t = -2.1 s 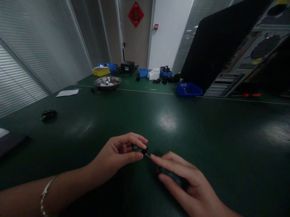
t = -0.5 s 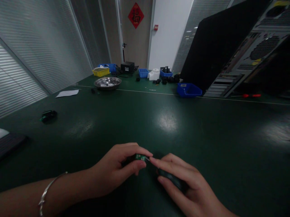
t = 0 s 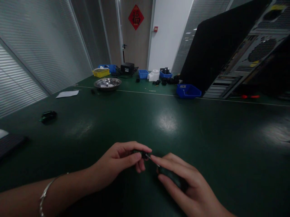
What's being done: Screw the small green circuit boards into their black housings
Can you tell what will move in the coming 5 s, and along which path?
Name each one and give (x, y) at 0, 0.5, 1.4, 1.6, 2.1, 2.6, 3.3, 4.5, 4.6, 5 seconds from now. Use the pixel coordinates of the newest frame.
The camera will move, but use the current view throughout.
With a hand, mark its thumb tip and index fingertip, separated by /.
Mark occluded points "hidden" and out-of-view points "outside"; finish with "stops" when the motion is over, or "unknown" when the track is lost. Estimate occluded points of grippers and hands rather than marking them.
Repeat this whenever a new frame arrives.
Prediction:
green-handled screwdriver: (167, 174) (168, 173) (170, 169) (170, 167) (169, 174) (169, 170) (169, 170) (169, 173) stops
black housing with green circuit board: (141, 154) (104, 104) hidden hidden hidden hidden hidden hidden hidden hidden
black plastic housing: hidden hidden (121, 117) (139, 136) (144, 151) (141, 149) (141, 151) (145, 156) stops
left hand: (143, 154)/(152, 151) (102, 106)/(104, 102) (124, 118)/(124, 113) (143, 139)/(145, 134) (148, 152)/(151, 149) (148, 156)/(148, 148) (148, 158)/(149, 150) (147, 154)/(151, 154) (148, 155)/(152, 154) (149, 158)/(153, 157)
right hand: (162, 177)/(148, 158) (162, 176)/(150, 159) (162, 170)/(150, 155) (162, 168)/(153, 151) (163, 177)/(148, 158) (164, 173)/(152, 155) (163, 171)/(152, 154) (163, 175)/(149, 160) stops

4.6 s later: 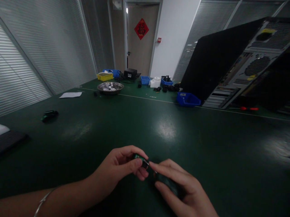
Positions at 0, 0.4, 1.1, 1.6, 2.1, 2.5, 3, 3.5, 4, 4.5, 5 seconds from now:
black plastic housing: (142, 161) (142, 162) (141, 161) (141, 153) (146, 161) (142, 156) (141, 158) (144, 160) (144, 163) (145, 164) (145, 159)
small green circuit board: (140, 159) (139, 159) (138, 159) (142, 157) (145, 169) (143, 164) (140, 158) (142, 161) (143, 163) (143, 165) (142, 160)
left hand: (145, 160)/(148, 160) (146, 164)/(149, 163) (145, 163)/(147, 159) (143, 157)/(139, 145) (147, 164)/(147, 154) (142, 156)/(148, 147) (145, 162)/(149, 155) (144, 160)/(149, 157) (144, 160)/(150, 161) (145, 160)/(151, 160) (143, 155)/(149, 154)
right hand: (159, 183)/(146, 166) (159, 184)/(145, 167) (158, 185)/(144, 168) (158, 180)/(147, 165) (159, 180)/(150, 168) (158, 178)/(151, 159) (158, 179)/(147, 165) (157, 181)/(146, 162) (159, 183)/(145, 165) (158, 183)/(145, 167) (158, 178)/(148, 162)

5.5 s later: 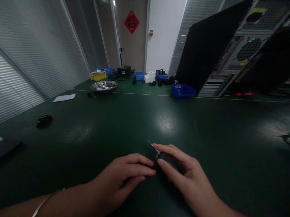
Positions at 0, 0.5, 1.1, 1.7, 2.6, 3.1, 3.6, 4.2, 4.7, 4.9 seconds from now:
green-handled screwdriver: (166, 159) (169, 162) (157, 192) (166, 169) (166, 174) (165, 172) (163, 173) (164, 176) (163, 178) (164, 175)
black plastic housing: (140, 153) (140, 153) (141, 155) (142, 165) (144, 165) (144, 166) (143, 168) (64, 106) hidden hidden
small green circuit board: (140, 164) (143, 176) (146, 173) (148, 171) (148, 172) (148, 173) (145, 175) hidden hidden hidden
black housing with green circuit board: hidden hidden hidden hidden hidden hidden hidden hidden (56, 107) (99, 110)
left hand: (142, 179)/(160, 177) (140, 159)/(146, 149) (144, 162)/(147, 150) (149, 180)/(149, 164) (148, 179)/(149, 166) (148, 179)/(149, 167) (151, 184)/(155, 171) (68, 101)/(71, 100) (62, 97)/(66, 98) (95, 110)/(98, 106)
right hand: (160, 159)/(151, 147) (160, 166)/(153, 147) (160, 193)/(145, 189) (153, 171)/(151, 175) (155, 176)/(152, 180) (154, 174)/(151, 179) (151, 178)/(154, 179) (151, 181)/(150, 182) (150, 183)/(148, 183) (152, 178)/(148, 165)

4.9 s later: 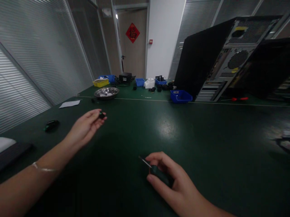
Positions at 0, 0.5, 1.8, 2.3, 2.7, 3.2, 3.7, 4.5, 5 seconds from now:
green-handled screwdriver: (159, 173) (156, 167) (156, 172) (156, 173) (155, 172) (157, 168) stops
black housing with green circuit board: (102, 115) (136, 154) (136, 157) (134, 155) (136, 153) (136, 149) (135, 151) (125, 131) hidden
left hand: (99, 115)/(101, 112) (139, 157)/(139, 149) (136, 154)/(138, 153) (137, 154)/(139, 149) (136, 153)/(136, 150) (135, 154)/(139, 146) (135, 153)/(143, 149) (121, 131)/(125, 127) unknown
right hand: (149, 176)/(145, 164) (151, 168)/(142, 154) (149, 174)/(137, 159) (149, 174)/(136, 160) (148, 174)/(139, 161) (151, 170)/(144, 155) (150, 171)/(141, 157) stops

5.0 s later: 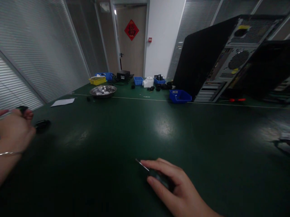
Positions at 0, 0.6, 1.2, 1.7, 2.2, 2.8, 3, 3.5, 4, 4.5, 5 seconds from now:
green-handled screwdriver: (157, 176) (158, 176) (155, 171) (157, 171) (156, 172) (156, 174) (156, 174) (157, 171) (156, 175) (159, 170) (158, 171)
black plastic housing: hidden (98, 115) (133, 153) (134, 154) (136, 156) (136, 155) (136, 155) (136, 151) stops
small green circuit board: hidden (97, 113) (133, 153) (133, 153) (133, 154) hidden hidden hidden (133, 153) stops
right hand: (149, 178)/(139, 163) (150, 178)/(141, 162) (151, 175)/(142, 158) (151, 173)/(142, 159) (150, 174)/(142, 160) (150, 176)/(141, 162) (150, 178)/(141, 163) (151, 173)/(142, 159) (150, 178)/(142, 164) (153, 171)/(145, 156) (152, 173)/(143, 158)

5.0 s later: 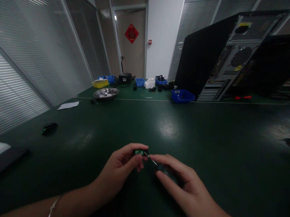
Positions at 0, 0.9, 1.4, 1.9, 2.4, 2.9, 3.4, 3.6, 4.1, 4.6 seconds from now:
green-handled screwdriver: (164, 171) (163, 173) (163, 174) (166, 167) (171, 162) outside (171, 175) (172, 168) (171, 171) (171, 171)
black plastic housing: (141, 153) (143, 157) (143, 158) (145, 155) (146, 157) (147, 159) (150, 163) (148, 166) (148, 168) (149, 170)
small green circuit board: (139, 153) (141, 157) (142, 158) (143, 156) outside (151, 194) (154, 174) (154, 167) (153, 171) (152, 172)
left hand: (144, 155)/(149, 149) (141, 148)/(149, 156) (142, 149)/(149, 155) (140, 151)/(151, 149) (150, 182)/(163, 178) (146, 160)/(150, 151) (149, 171)/(154, 158) (152, 175)/(154, 165) (151, 178)/(154, 167) (151, 179)/(155, 169)
right hand: (158, 172)/(148, 158) (156, 175)/(146, 162) (155, 176)/(145, 163) (158, 167)/(150, 157) (163, 161)/(158, 152) outside (156, 176)/(155, 180) (158, 167)/(156, 170) (156, 170)/(155, 177) (157, 171)/(155, 173)

